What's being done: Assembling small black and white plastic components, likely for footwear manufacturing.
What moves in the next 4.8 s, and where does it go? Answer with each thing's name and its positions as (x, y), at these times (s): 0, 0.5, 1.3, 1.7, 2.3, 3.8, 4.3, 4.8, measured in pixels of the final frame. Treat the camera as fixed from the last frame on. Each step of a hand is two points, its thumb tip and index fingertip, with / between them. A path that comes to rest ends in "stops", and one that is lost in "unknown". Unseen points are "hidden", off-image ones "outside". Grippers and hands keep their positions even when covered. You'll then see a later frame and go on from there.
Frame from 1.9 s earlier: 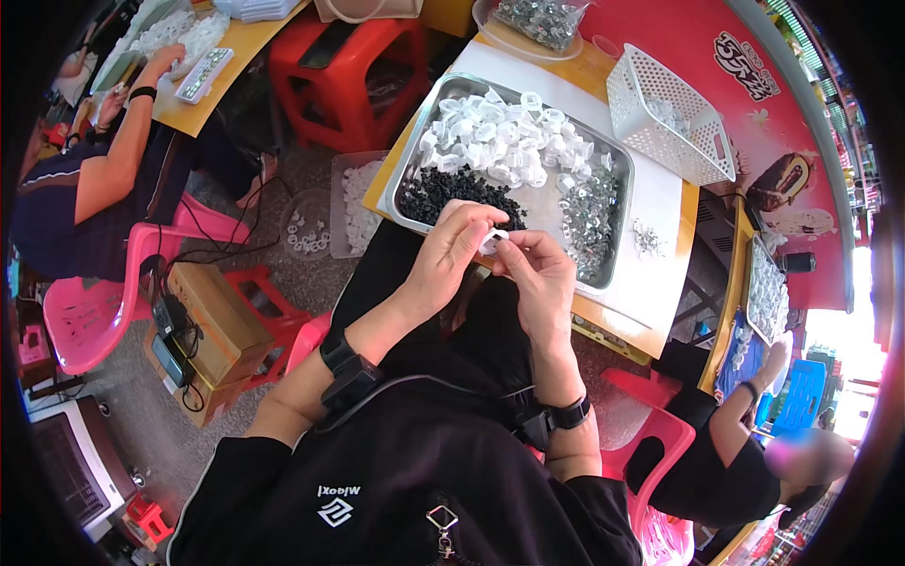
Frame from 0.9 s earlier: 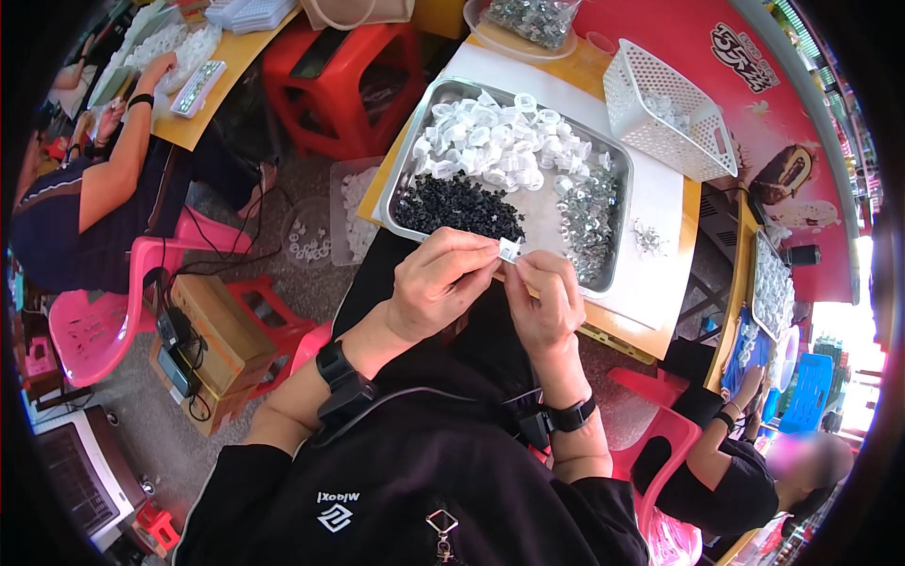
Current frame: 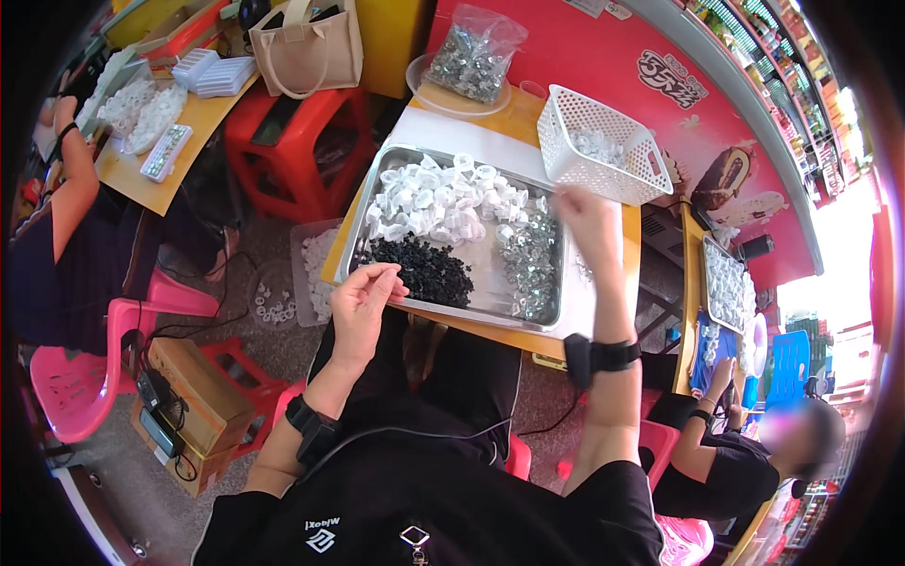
white round plastic housing: hidden (496, 232) (474, 295) (448, 329) (419, 318) (451, 296) stops
left hand: (388, 271)/(397, 266) (414, 265)/(422, 260) (460, 293)/(469, 283) (436, 323)/(446, 314) (410, 311)/(416, 301) (432, 291)/(442, 284) (435, 290)/(445, 285) (443, 295)/(453, 291)
right hand: (558, 200)/(561, 193) (506, 242)/(506, 233) (479, 305)/(483, 300) (472, 324)/(471, 321) (511, 281)/(516, 280) (464, 306)/(466, 294) (463, 316)/(464, 304) (460, 319)/(460, 307)

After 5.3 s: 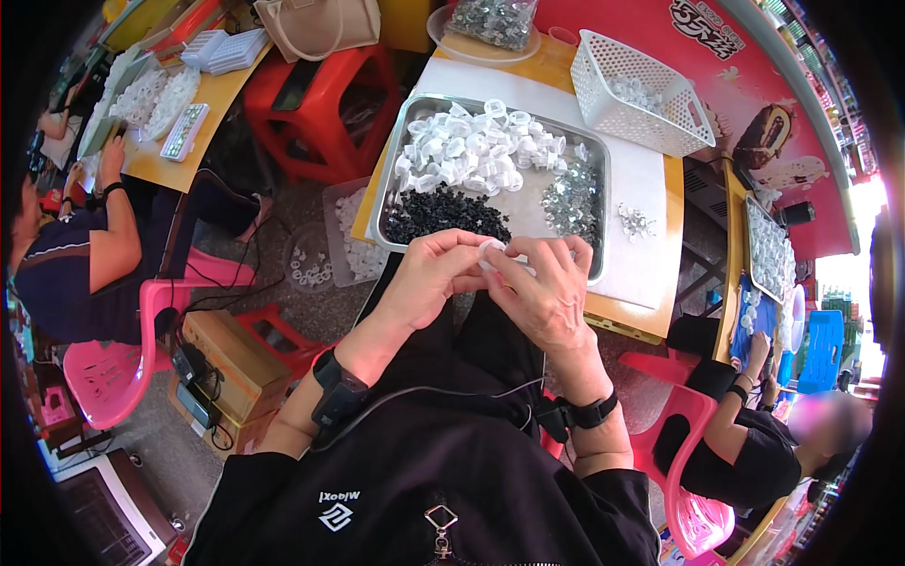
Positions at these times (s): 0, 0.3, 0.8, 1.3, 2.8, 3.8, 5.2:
white round plastic housing: (489, 253) (488, 253) (486, 260) (481, 260) (469, 263) hidden (475, 264)
small black plastic insert: hidden hidden hidden hidden hidden (538, 221) (518, 245)
left hand: (477, 247)/(490, 242) (468, 247)/(485, 239) (467, 254)/(481, 249) (463, 260)/(473, 254) (449, 254)/(465, 251) unknown
right hand: (497, 269)/(494, 251) (494, 269)/(495, 250) (491, 285)/(487, 262) (485, 286)/(481, 266) (545, 213)/(534, 206) (544, 222)/(539, 220) (527, 241)/(517, 239)

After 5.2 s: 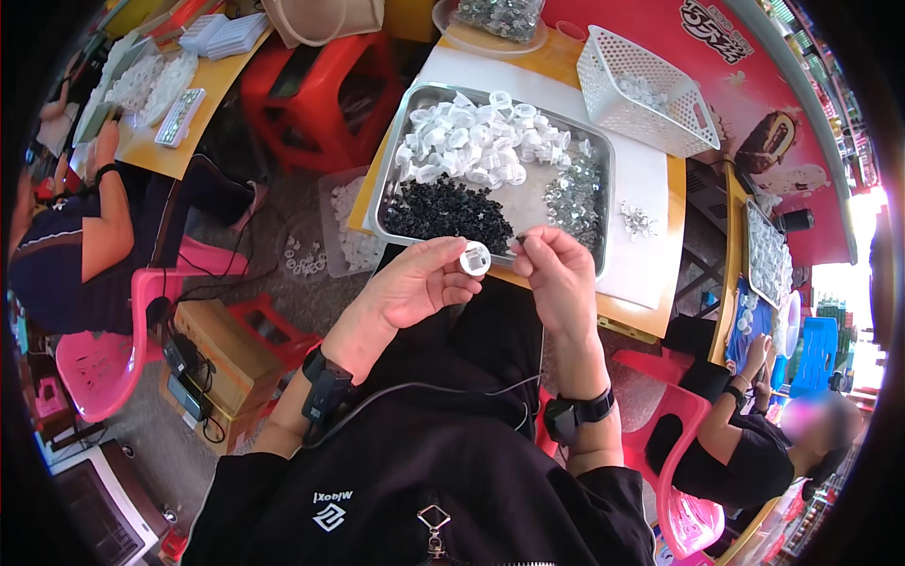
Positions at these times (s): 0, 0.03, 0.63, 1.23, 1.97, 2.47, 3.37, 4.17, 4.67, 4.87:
white round plastic housing: (475, 259) (475, 259) (471, 274) (471, 270) (482, 254) (473, 268) (452, 288) (474, 248) (479, 252) (483, 257)
small black plastic insert: (520, 241) (516, 242) (473, 263) (470, 260) hidden hidden hidden hidden hidden hidden
left hand: (451, 239)/(471, 248) (451, 238)/(471, 249) (457, 244)/(468, 259) (455, 248)/(466, 256) (470, 260)/(474, 252) (459, 233)/(482, 256) (442, 237)/(462, 278) (458, 249)/(472, 239) (467, 262)/(464, 251) (470, 265)/(467, 257)
right hand: (529, 237)/(520, 235) (525, 240)/(517, 239) (482, 272)/(484, 257) (477, 266)/(479, 251) (487, 258)/(497, 256) (483, 263)/(488, 261) (465, 281)/(458, 273) (480, 255)/(485, 251) (488, 263)/(496, 255) (492, 265)/(499, 262)

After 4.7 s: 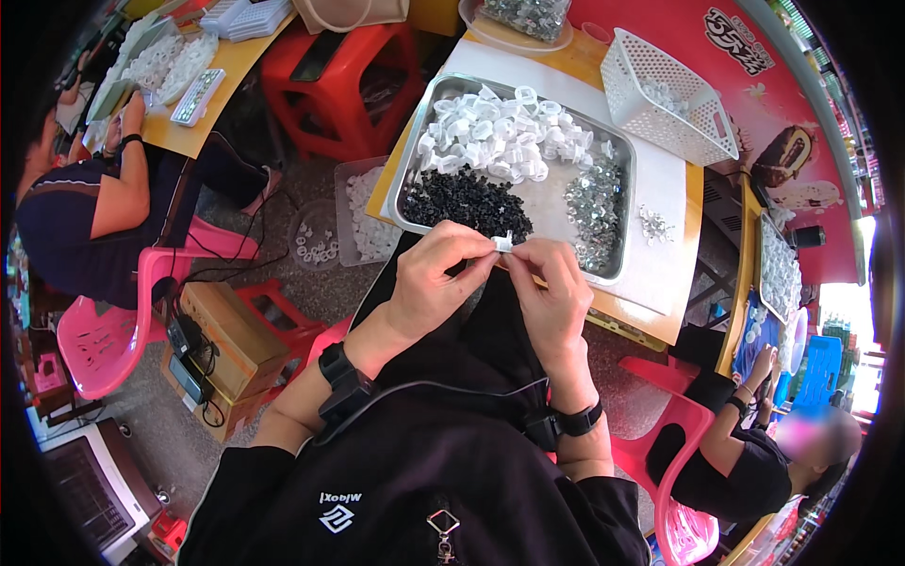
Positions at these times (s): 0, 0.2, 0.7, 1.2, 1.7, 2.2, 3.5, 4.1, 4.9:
white round plastic housing: (502, 243) (506, 249) (587, 218) hidden hidden hidden hidden hidden hidden
white round plastic housing: hidden hidden hidden hidden (548, 209) (511, 231) (490, 243) (493, 242) (495, 236)
small silver metal clip: hidden hidden hidden hidden hidden hidden hidden (570, 216) (535, 225)
left hand: (488, 253)/(487, 242) (492, 257)/(490, 247) (453, 226)/(462, 219) (452, 222)/(464, 223) (497, 235)/(501, 218) (498, 222)/(506, 214) (474, 233)/(486, 226) (474, 230)/(488, 225) (473, 224)/(487, 220)
right hand: (510, 256)/(519, 248) (514, 258)/(522, 255) (601, 207)/(600, 206) (558, 172)/(560, 153) (560, 202)/(558, 206) (534, 233)/(530, 229) (576, 241)/(578, 237) (589, 217)/(578, 207) (542, 231)/(535, 222)

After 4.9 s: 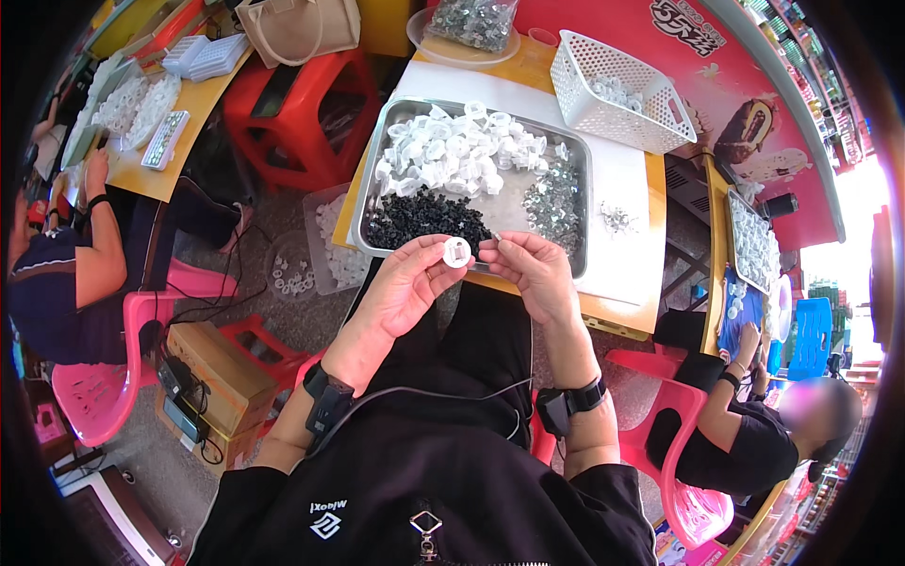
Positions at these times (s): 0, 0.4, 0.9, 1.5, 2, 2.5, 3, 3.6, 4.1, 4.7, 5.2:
white round plastic housing: (457, 252) (458, 258) (462, 260) (461, 257) (462, 260) (463, 263) (468, 267) (462, 280) (452, 270) stops
small silver metal clip: (495, 236) (463, 256) (462, 260) hidden hidden hidden hidden hidden hidden hidden hidden
left hand: (434, 243)/(448, 237) (438, 249)/(449, 241) (442, 252)/(450, 244) (438, 249)/(450, 243) (451, 255)/(459, 248) (452, 257)/(460, 253) (450, 262)/(464, 253) (445, 273)/(459, 267) (434, 262)/(448, 255) (431, 259)/(446, 252) unknown
right hand: (502, 242)/(495, 234) (475, 261)/(476, 251) (474, 267)/(473, 257) (469, 277)/(467, 263) (466, 279)/(471, 272) (467, 283)/(465, 265) (470, 286)/(467, 267) (473, 289)/(472, 276) (501, 234)/(502, 232) (501, 225)/(498, 220) (516, 208)/(515, 204)

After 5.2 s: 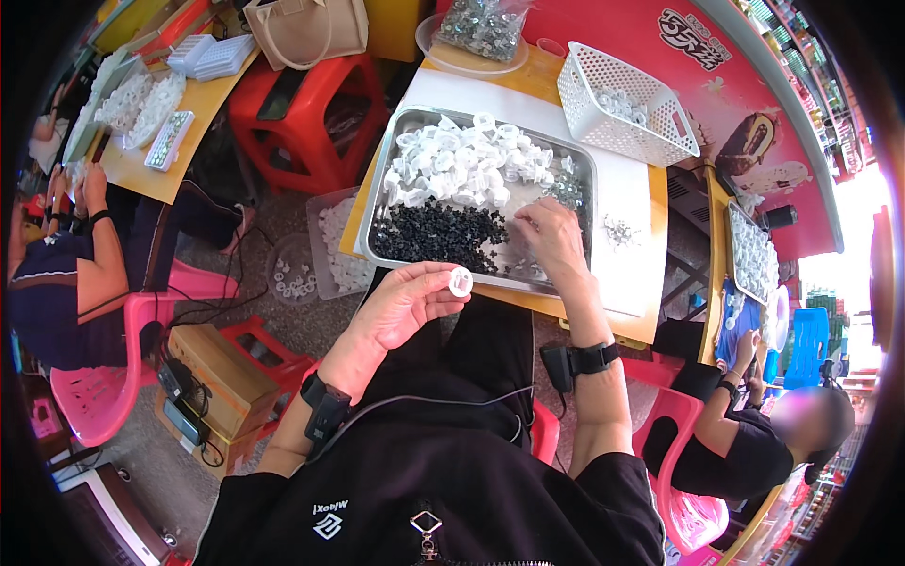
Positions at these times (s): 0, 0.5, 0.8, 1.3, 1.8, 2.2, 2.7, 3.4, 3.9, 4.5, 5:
white round plastic housing: (458, 280) (457, 280) (459, 280) (456, 267) (462, 274) (462, 272) (473, 276) (467, 288) (468, 283) (480, 267) (479, 271)
small black plastic insert: hidden hidden (528, 217) (517, 241) (522, 244) (523, 243) (516, 252) (469, 281) hidden hidden (484, 265)
right hand: (521, 220)/(520, 217) (520, 223)/(522, 220) (532, 217)/(526, 208) (527, 243)/(515, 231) (531, 242)/(528, 234) (534, 242)/(524, 230) (526, 252)/(520, 247) (484, 285)/(483, 274) (475, 279)/(480, 266) (482, 272)/(491, 269) (490, 271)/(492, 268)

